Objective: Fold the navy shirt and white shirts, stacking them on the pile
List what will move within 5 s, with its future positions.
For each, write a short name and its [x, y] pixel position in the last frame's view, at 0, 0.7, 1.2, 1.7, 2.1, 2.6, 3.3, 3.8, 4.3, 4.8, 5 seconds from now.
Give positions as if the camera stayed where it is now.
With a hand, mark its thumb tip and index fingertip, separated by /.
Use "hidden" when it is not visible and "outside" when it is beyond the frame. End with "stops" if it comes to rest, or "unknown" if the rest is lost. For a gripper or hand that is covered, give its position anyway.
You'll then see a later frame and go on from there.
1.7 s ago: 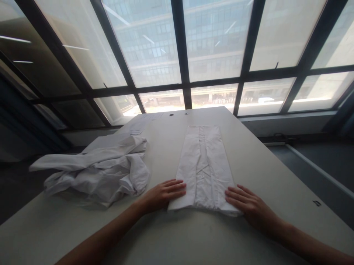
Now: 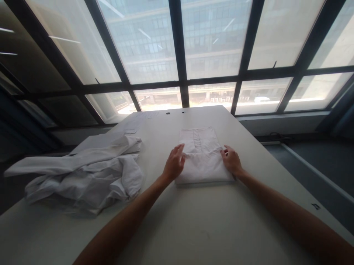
white shirt: [202, 158] [201, 156] [201, 156] [200, 164] [202, 177] [203, 181] [204, 185] [204, 180] [203, 181] [204, 183] [204, 184]
left hand: [186, 155]/[186, 147] [193, 164]/[188, 153] [191, 160]/[190, 150] [196, 177]/[194, 164] [197, 175]/[194, 164] [192, 149]/[191, 142] [180, 139]/[177, 139] [182, 135]/[178, 132] [177, 146]/[178, 145] [175, 165]/[178, 166] [175, 166]/[178, 168]
right hand: [221, 150]/[222, 147] [211, 160]/[216, 151] [212, 156]/[211, 147] [207, 172]/[206, 161] [207, 178]/[205, 166] [203, 149]/[204, 142] [208, 134]/[210, 134] [206, 133]/[209, 133] [218, 141]/[217, 142] [225, 159]/[218, 161] [226, 162]/[218, 163]

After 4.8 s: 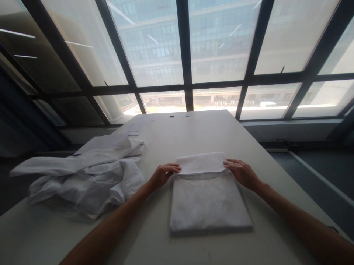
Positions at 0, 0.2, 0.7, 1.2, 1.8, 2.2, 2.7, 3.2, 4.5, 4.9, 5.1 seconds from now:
white shirt: [207, 193] [206, 193] [207, 192] [207, 192] [207, 192] [206, 192] [208, 193] [207, 192] [205, 180] stops
left hand: [177, 171]/[180, 173] [176, 172]/[180, 174] [180, 161]/[182, 155] [184, 159]/[186, 157] [178, 156]/[185, 155] [201, 165]/[199, 156] [195, 164]/[194, 159] [179, 155]/[182, 150] [179, 177]/[177, 167] [180, 184]/[177, 173] [179, 197]/[174, 179]
right hand: [229, 168]/[222, 169] [231, 171]/[222, 172] [229, 169]/[221, 166] [221, 156]/[217, 152] [225, 155]/[218, 153] [212, 152]/[210, 148] [211, 160]/[212, 153] [226, 150]/[224, 145] [227, 171]/[226, 164] [231, 181]/[230, 172] [237, 191]/[236, 178]

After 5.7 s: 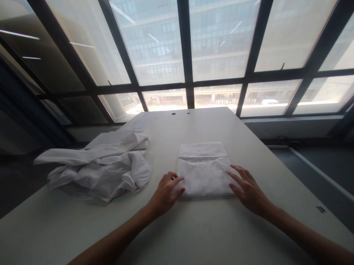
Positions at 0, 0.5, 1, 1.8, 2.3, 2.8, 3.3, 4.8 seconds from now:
left hand: [184, 188]/[185, 177] [207, 184]/[206, 167] [196, 165]/[193, 155] [181, 155]/[182, 155] [181, 160]/[182, 160] [212, 150]/[208, 144] unknown
right hand: [231, 183]/[225, 172] [208, 172]/[203, 165] [214, 165]/[214, 152] [227, 154]/[224, 154] [227, 157]/[225, 158] [227, 157]/[225, 157] [200, 147]/[198, 144] [243, 183]/[229, 176]

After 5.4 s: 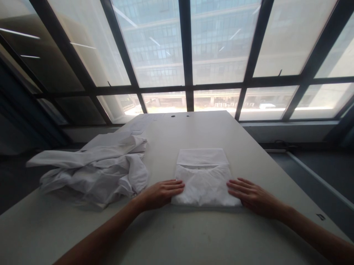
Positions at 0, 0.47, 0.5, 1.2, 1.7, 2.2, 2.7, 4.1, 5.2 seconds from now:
white shirt: [205, 178] [203, 174] [203, 174] [199, 159] [199, 158] [199, 161] [199, 162] [196, 163] [193, 154]
left hand: [171, 194]/[188, 192] [174, 172]/[181, 175] [174, 171]/[180, 173] [171, 150]/[182, 157] [183, 161]/[182, 166] [181, 159]/[177, 165] [197, 155]/[198, 149] [191, 160]/[195, 156] [175, 163]/[176, 155]
right hand: [243, 198]/[228, 193] [240, 173]/[232, 180] [240, 178]/[230, 180] [221, 152]/[220, 158] [215, 153]/[215, 157] [216, 157]/[218, 156] [202, 153]/[199, 149] [211, 162]/[207, 153] [214, 156]/[211, 152]

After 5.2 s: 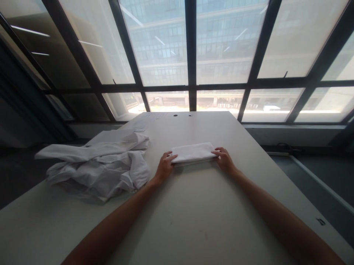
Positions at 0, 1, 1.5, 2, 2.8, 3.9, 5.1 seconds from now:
white shirt: [193, 154] [196, 168] stops
left hand: [175, 161]/[177, 154] [173, 151]/[171, 146] [175, 153]/[172, 150] [173, 142]/[172, 136] [176, 146]/[173, 142] [191, 149]/[191, 143] [181, 146]/[176, 143]
right hand: [215, 156]/[211, 152] [207, 147]/[209, 146] [207, 150]/[210, 152] [202, 136]/[205, 137] [203, 143]/[203, 138] [192, 146]/[192, 141] [206, 145]/[208, 142]

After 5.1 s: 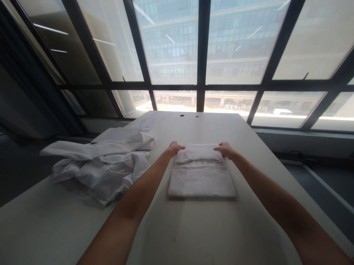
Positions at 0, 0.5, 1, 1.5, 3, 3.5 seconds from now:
white shirt: [201, 172] [201, 165] [203, 168] [203, 168] [205, 178] [204, 179]
left hand: [187, 148]/[182, 145] [185, 144]/[184, 140] [187, 156]/[186, 150] [184, 163]/[184, 159] [212, 179]/[214, 164] [192, 174]/[188, 163]
right hand: [213, 149]/[216, 146] [215, 144]/[214, 143] [218, 161]/[214, 153] [217, 159]/[221, 159] [208, 169]/[206, 161] [217, 164]/[219, 158]

